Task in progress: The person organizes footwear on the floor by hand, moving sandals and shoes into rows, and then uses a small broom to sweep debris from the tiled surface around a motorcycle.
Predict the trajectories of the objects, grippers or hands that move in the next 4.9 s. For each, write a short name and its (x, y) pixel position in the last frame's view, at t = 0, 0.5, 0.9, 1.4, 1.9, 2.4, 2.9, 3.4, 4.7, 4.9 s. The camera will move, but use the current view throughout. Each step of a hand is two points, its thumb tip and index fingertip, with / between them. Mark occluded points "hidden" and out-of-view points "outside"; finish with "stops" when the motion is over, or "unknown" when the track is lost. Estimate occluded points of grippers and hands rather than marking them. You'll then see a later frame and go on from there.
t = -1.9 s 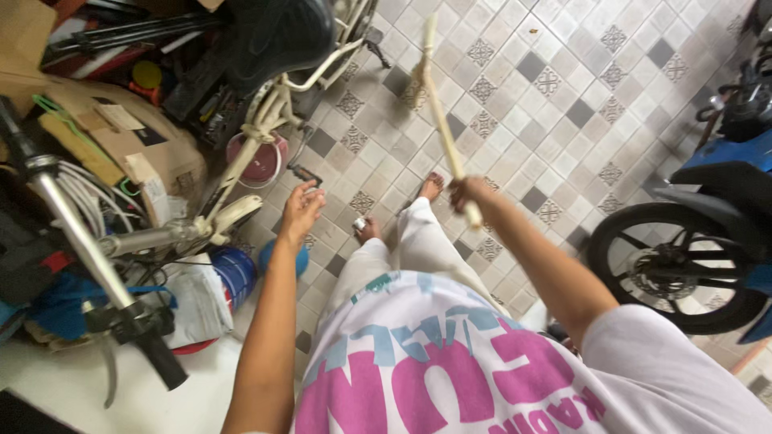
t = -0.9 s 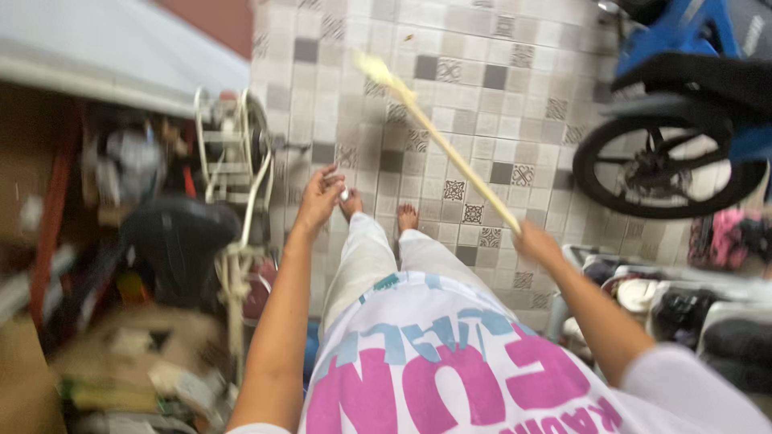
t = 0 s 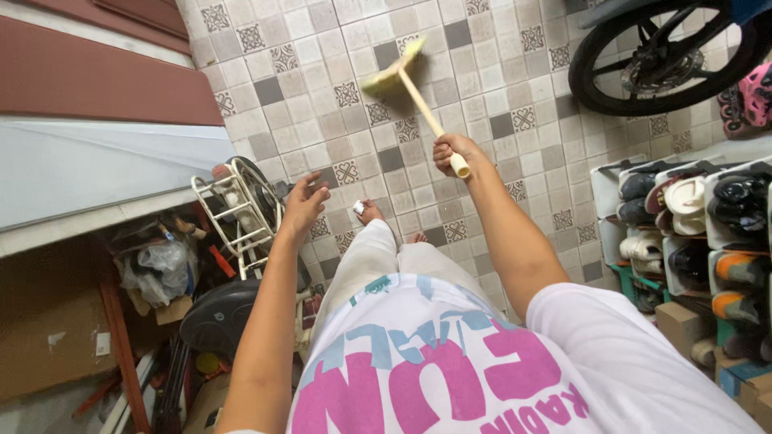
small broom with cream handle and yellow bristles: (421, 106) (535, 139) (423, 22) outside (345, 23) (248, 37) outside outside outside outside
left hand: (326, 190)/(321, 174) (313, 171)/(306, 158) (323, 134)/(313, 126) (324, 107)/(311, 102) (294, 131)/(280, 128) (230, 139)/(220, 137) (189, 127)/(182, 125) (133, 28)/(130, 32) outside outside
right hand: (437, 145)/(444, 147) (513, 184)/(515, 185) (444, 35)/(448, 38) (437, 44)/(440, 45) (388, 15)/(393, 21) (309, 45)/(315, 46) outside outside outside outside

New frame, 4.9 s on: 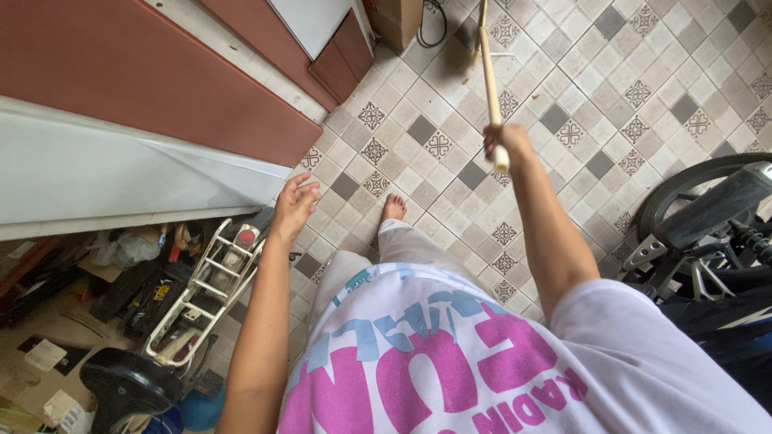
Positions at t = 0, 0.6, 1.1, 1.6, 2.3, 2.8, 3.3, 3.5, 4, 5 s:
small broom with cream handle and yellow bristles: (490, 80) (390, 183) (530, 84) (441, 271) (539, 131) (488, 285) (603, 181) (591, 242) (576, 270) (703, 225)
left hand: (316, 190)/(311, 174) (345, 160)/(343, 144) (378, 98)/(381, 84) (461, 79)/(472, 72) (460, 72)/(469, 69) (480, 80)/(487, 75) (548, 133)/(551, 125) (574, 154)/(577, 146) (606, 154)/(605, 146) (691, 78)/(684, 69)
right hand: (487, 131)/(486, 135) (428, 193)/(423, 200) (507, 154)/(508, 159) (381, 295)/(391, 303) (487, 169)/(488, 176) (458, 266)/(457, 268) (555, 215)/(554, 218) (524, 284)/(519, 290) (545, 261)/(544, 263) (677, 212)/(679, 208)

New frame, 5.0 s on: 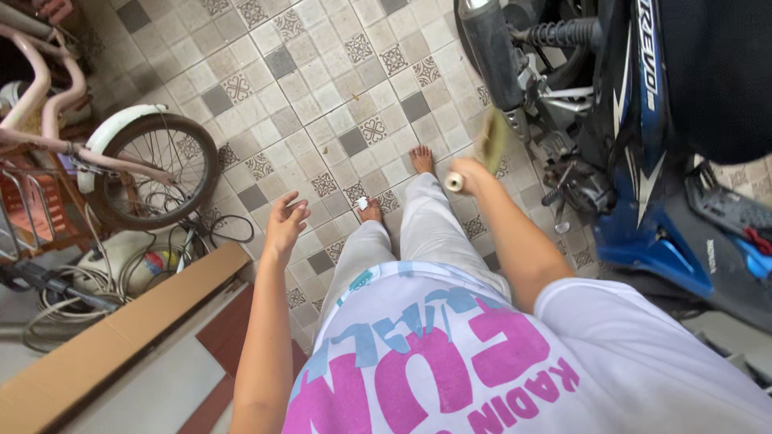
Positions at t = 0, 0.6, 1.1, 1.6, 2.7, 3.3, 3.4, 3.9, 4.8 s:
small broom with cream handle and yellow bristles: (476, 157) (485, 69) (356, 23) (368, 195) (280, 230) (181, 26) (194, 60) (183, 60) (7, 9)
left hand: (304, 207)/(299, 193) (350, 147)/(341, 135) (351, 177)/(338, 170) (332, 220)/(319, 216) (227, 213)/(216, 208) (189, 170)/(184, 172) (173, 151)/(169, 153) (159, 124)/(154, 129) (28, 48)/(26, 48)
right hand: (451, 177)/(449, 172) (503, 131)/(507, 128) (394, 62)/(401, 57) (413, 168)/(418, 169) (308, 192)/(313, 194) (250, 54)/(252, 54) (247, 67)/(249, 62) (204, 11)/(205, 22) outside

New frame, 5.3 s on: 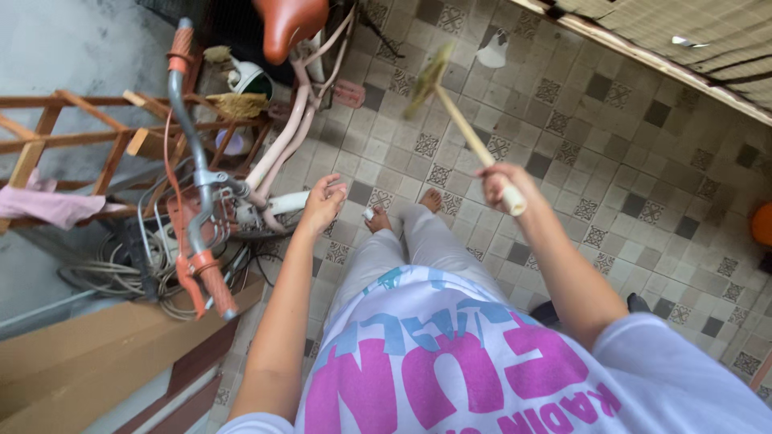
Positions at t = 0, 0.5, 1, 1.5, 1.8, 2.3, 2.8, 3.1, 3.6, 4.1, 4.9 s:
small broom with cream handle and yellow bristles: (461, 124) (442, 154) (500, 22) outside outside outside outside (527, 15) (575, 74) (478, 217) (642, 25)
left hand: (342, 192)/(339, 176) (385, 135)/(380, 119) (395, 68)/(391, 55) outside outside outside outside outside outside outside outside
right hand: (488, 168)/(481, 174) (488, 172)/(486, 179) (526, 73)/(522, 79) (522, 0)/(516, 10) outside outside/(531, 1) (507, 16)/(503, 23) (535, 61)/(528, 69) (536, 157)/(537, 164) (454, 205)/(452, 212) (594, 68)/(595, 72)

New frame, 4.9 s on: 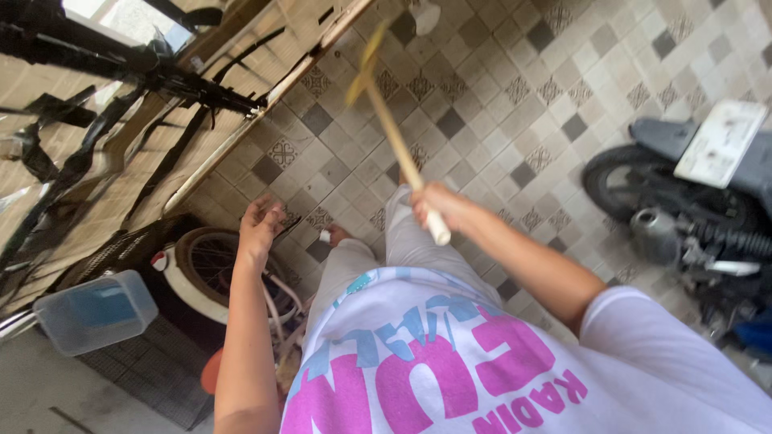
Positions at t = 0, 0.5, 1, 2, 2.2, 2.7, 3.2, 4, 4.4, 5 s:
small broom with cream handle and yellow bristles: (392, 135) (380, 119) (491, 48) outside outside outside outside outside outside outside
left hand: (278, 211)/(271, 197) (333, 151)/(324, 137) (376, 101)/(367, 89) outside outside outside outside outside outside outside
right hand: (411, 198)/(415, 200) (425, 131)/(430, 134) (549, 109)/(551, 116) outside (519, 8)/(524, 14) outside outside outside outside outside

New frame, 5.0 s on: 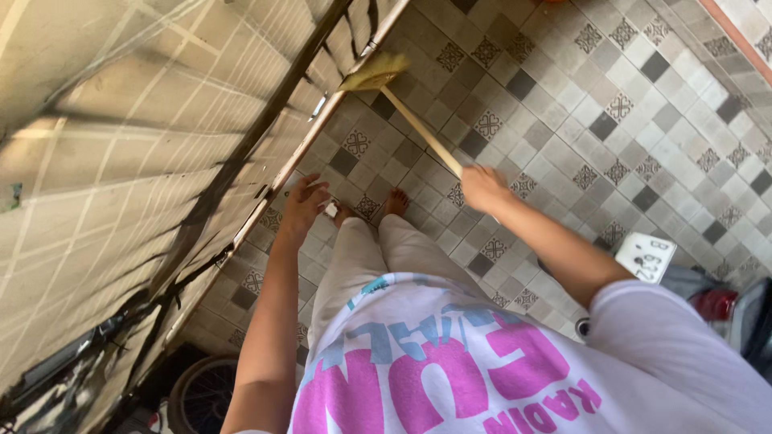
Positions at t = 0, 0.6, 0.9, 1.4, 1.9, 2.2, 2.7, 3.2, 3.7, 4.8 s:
small broom with cream handle and yellow bristles: (420, 128) (481, 197) (432, 94) (552, 69) outside outside outside outside outside outside
left hand: (325, 190)/(319, 174) (307, 177)/(308, 159) (295, 170)/(294, 153) (384, 78)/(382, 62) (419, 35)/(412, 22) (411, 25)/(406, 13) outside outside outside outside
right hand: (471, 188)/(469, 181) (452, 203)/(454, 206) (421, 127)/(423, 129) (513, 127)/(515, 126) (537, 29)/(546, 31) (527, 14)/(531, 9) (532, 36)/(537, 33) (551, 32)/(545, 42) (517, 32)/(513, 38) outside

